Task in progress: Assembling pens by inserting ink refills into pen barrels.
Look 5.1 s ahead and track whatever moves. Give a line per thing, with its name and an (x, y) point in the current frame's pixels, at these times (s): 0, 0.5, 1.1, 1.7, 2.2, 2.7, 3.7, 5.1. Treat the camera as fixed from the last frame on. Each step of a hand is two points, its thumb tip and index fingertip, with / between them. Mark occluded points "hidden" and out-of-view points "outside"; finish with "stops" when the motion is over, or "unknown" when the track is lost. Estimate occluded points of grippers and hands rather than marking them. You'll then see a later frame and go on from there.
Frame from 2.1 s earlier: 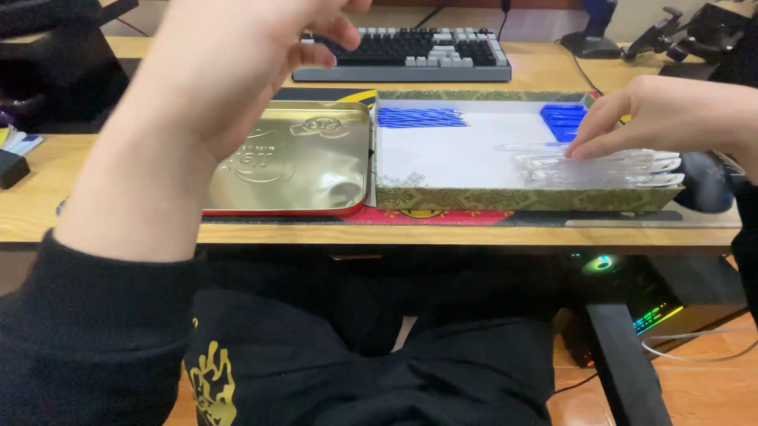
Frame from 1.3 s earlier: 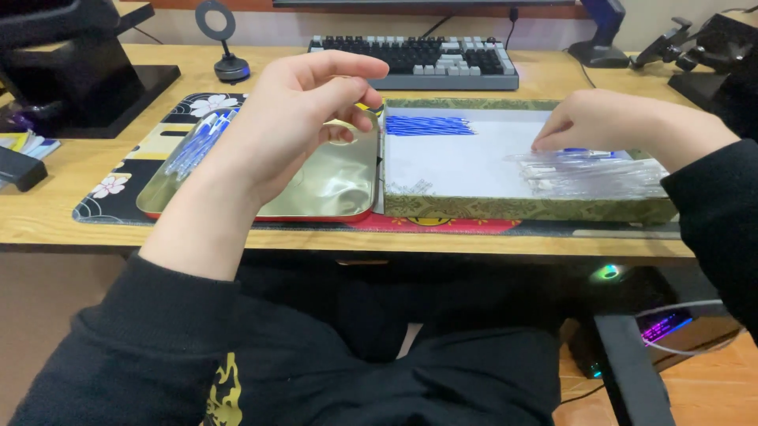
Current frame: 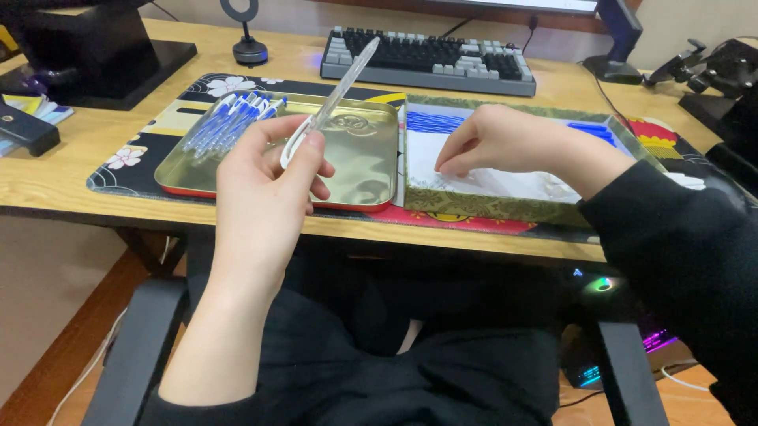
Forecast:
clear pen barrel with white clip: (332, 102) (309, 135) (394, 192) (411, 199) (429, 220) (428, 219) (394, 198) (425, 145)
small metal spring: hidden hidden hidden (446, 203) (466, 197) hidden hidden hidden
left hand: (318, 134)/(315, 123) (304, 122)/(310, 117) (427, 187)/(417, 204) (437, 192)/(433, 223) (461, 213)/(469, 225) (460, 212)/(469, 215) (423, 187)/(416, 212) (431, 158)/(438, 143)
right hand: (443, 170)/(438, 176) (457, 169)/(461, 178) (477, 207)/(470, 201) (453, 209)/(451, 204) (476, 184)/(469, 188) (466, 195)/(460, 191) (452, 131)/(459, 137) (557, 45)/(565, 39)

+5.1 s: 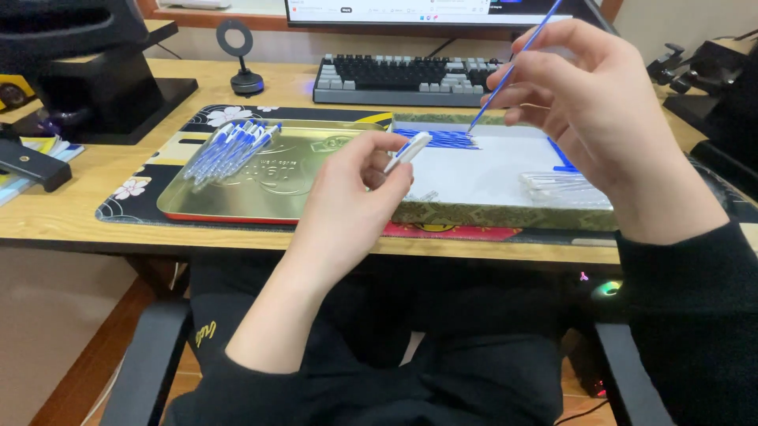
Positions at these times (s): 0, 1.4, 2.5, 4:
clear pen barrel with white clip: (400, 157) (401, 154) (446, 188) (448, 191)
left hand: (406, 169)/(414, 154) (410, 162)/(419, 144) (461, 187)/(475, 173) (458, 193)/(476, 176)
right hand: (511, 60)/(518, 54) (572, 165)/(572, 171) (558, 114)/(557, 115) (538, 129)/(537, 126)

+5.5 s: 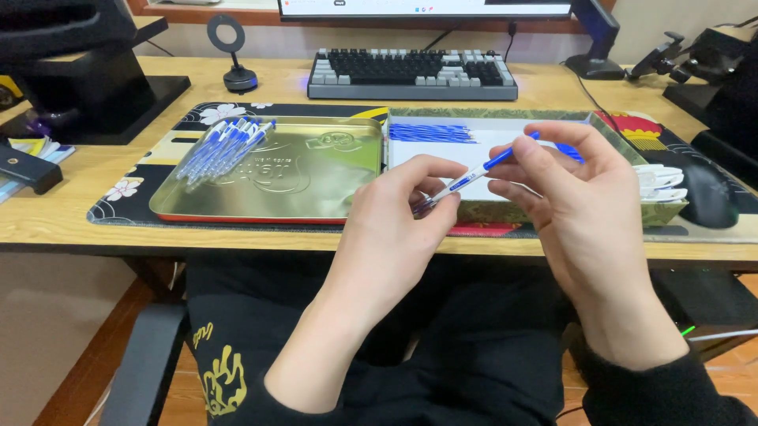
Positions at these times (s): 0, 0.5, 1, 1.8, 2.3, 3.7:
clear pen barrel with white clip: (441, 195) (440, 195) (435, 191) (431, 192) (433, 191) (194, 100)
blue pen plunger: (508, 154) (478, 171) (464, 168) (468, 167) (470, 165) (207, 82)
left hand: (451, 197)/(466, 178) (446, 197)/(462, 174) (444, 193)/(453, 169) (439, 194)/(453, 169) (439, 194)/(454, 168) (205, 106)/(199, 94)
right hand: (519, 140)/(525, 135) (490, 161)/(482, 162) (478, 177)/(460, 159) (491, 186)/(466, 170) (499, 180)/(474, 162) (546, 163)/(516, 153)

